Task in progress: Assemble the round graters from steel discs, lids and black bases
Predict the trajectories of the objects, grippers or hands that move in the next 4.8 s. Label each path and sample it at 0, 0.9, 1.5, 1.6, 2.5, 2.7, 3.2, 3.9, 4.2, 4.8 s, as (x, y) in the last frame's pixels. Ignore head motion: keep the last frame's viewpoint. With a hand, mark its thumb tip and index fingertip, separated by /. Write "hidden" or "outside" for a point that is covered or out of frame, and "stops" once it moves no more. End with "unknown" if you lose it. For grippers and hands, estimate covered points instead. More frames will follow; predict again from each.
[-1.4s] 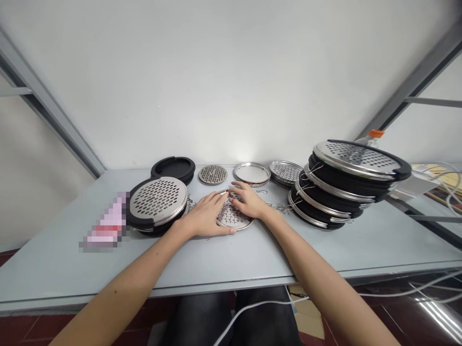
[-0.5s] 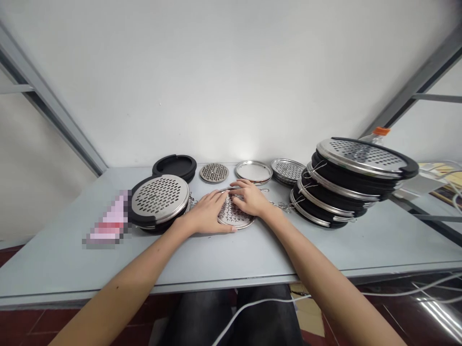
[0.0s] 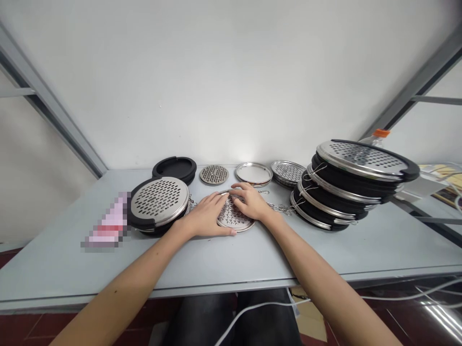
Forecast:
right hand: (235, 198)/(228, 193) (233, 193)/(229, 199) (234, 191)/(228, 196) (236, 188)/(229, 192) (240, 193)/(235, 193) (239, 195)/(235, 196) (239, 195)/(236, 197) stops

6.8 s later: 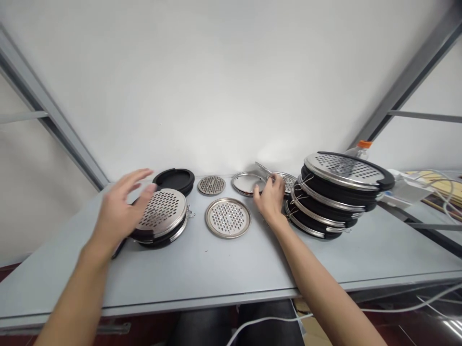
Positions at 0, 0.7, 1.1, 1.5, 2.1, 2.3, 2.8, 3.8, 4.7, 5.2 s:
perforated steel lid: (269, 173) (251, 165) (235, 168) (231, 170) (230, 184) (227, 187) (221, 189) (220, 194) (221, 198) (231, 181)
left hand: (154, 185)/(153, 173) (99, 185)/(121, 178) (238, 216)/(240, 189) (227, 210)/(208, 183) (222, 209)/(209, 184) (221, 207)/(221, 186) (218, 206)/(230, 197) (216, 207)/(228, 198) (218, 205)/(223, 190) (227, 213)/(212, 180)
right hand: (258, 186)/(265, 179) (256, 184)/(258, 173) (254, 182)/(251, 178) (250, 185)/(249, 183) (250, 190)/(244, 194) (246, 191)/(243, 197) (244, 195)/(239, 198) (228, 211)/(226, 184) (229, 205)/(222, 189) (256, 177)/(241, 174)

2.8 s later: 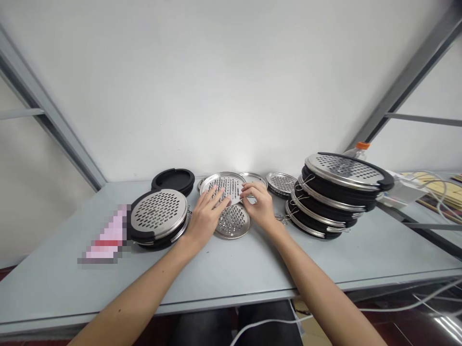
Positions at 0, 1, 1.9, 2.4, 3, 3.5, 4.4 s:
perforated steel lid: (223, 189) (222, 194) (223, 198) (234, 182) (234, 205) (234, 210) (231, 215)
left hand: (219, 207)/(232, 197) (217, 207)/(229, 198) (219, 205)/(224, 191) (228, 213)/(213, 180) (233, 230)/(217, 185) (236, 235)/(222, 190) (231, 239)/(222, 195)
right hand: (245, 196)/(241, 198) (229, 212)/(228, 185) (230, 206)/(223, 190) (258, 177)/(242, 175) (247, 185)/(234, 188) (240, 195)/(235, 188) (234, 198)/(231, 194)

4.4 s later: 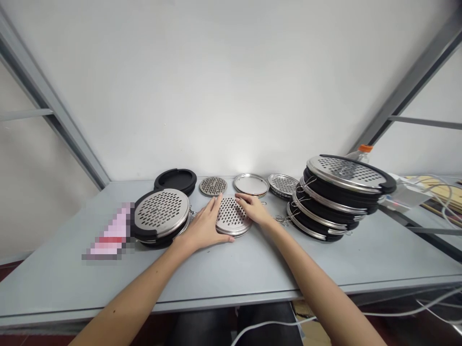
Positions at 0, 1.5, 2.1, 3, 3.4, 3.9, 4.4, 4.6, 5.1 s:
steel tray with toothed disc insert: hidden hidden hidden (235, 196) (232, 199) (226, 193) (233, 192) (230, 199) (226, 204)
perforated steel lid: (232, 215) (230, 216) (232, 205) (235, 192) (232, 192) hidden hidden hidden hidden
left hand: (232, 239)/(223, 195) (228, 238)/(223, 201) (229, 219)/(236, 210) (216, 201)/(223, 192) (220, 204)/(221, 189) (213, 194)/(212, 185) (219, 198)/(218, 195) (217, 197)/(213, 188) (210, 193)/(210, 186)
right hand: (236, 199)/(232, 194) (244, 191)/(238, 194) (250, 189)/(243, 191) (239, 198)/(241, 189) (238, 200)/(240, 194) (237, 198)/(233, 194) (246, 190)/(241, 184) (243, 195)/(237, 187) (239, 194)/(232, 193)

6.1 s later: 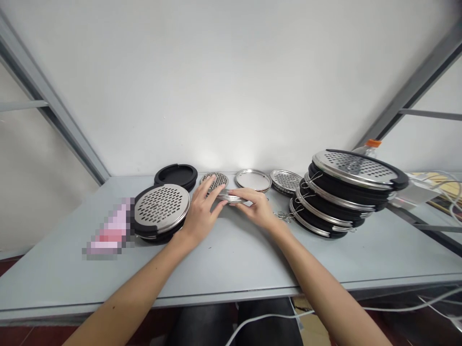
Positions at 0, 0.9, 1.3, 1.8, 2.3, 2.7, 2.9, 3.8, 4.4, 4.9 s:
steel tray with toothed disc insert: (230, 201) (232, 189) (235, 194) (231, 201) (235, 188) (236, 195) (235, 202) (231, 186) (241, 178) (235, 201)
perforated steel lid: (230, 196) (232, 183) (235, 191) (230, 192) hidden hidden hidden hidden hidden (235, 196)
left hand: (225, 200)/(227, 185) (215, 194)/(221, 184) (219, 200)/(226, 187) (215, 206)/(227, 193) (225, 196)/(225, 189) (227, 200)/(222, 187) (230, 203)/(227, 189) (222, 192)/(220, 186) (225, 198)/(211, 174) (224, 204)/(231, 192)
right hand: (234, 204)/(228, 193) (245, 190)/(243, 177) (242, 196)/(239, 187) (237, 199)/(234, 183) (256, 181)/(246, 177) (254, 185)/(246, 180) (251, 190)/(244, 184) (254, 180)/(244, 182) (262, 178)/(258, 168) (241, 204)/(235, 195)

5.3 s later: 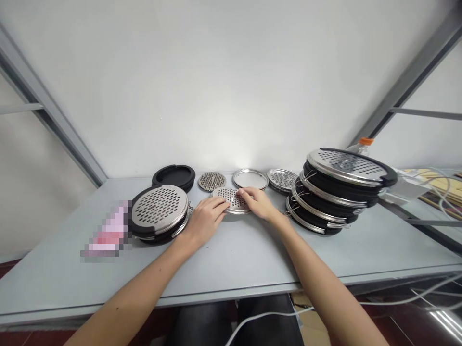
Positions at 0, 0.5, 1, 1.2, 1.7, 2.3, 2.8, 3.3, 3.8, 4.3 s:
perforated steel lid: (231, 200) (230, 205) (231, 209) stops
round black base: (173, 176) (173, 176) (173, 176) (173, 176) (173, 176) (173, 176) (173, 176) (170, 175) (166, 174) (159, 162)
left hand: (225, 212)/(233, 206) (234, 230)/(235, 204) (230, 220)/(224, 202) (230, 219)/(223, 200) (232, 220)/(221, 200) (239, 227)/(238, 210) (155, 170)/(166, 167) unknown
right hand: (238, 191)/(235, 198) (234, 199)/(231, 198) (237, 196)/(235, 194) (230, 203)/(228, 191) (231, 202)/(227, 193) (233, 203)/(229, 193) (234, 204)/(230, 194) stops

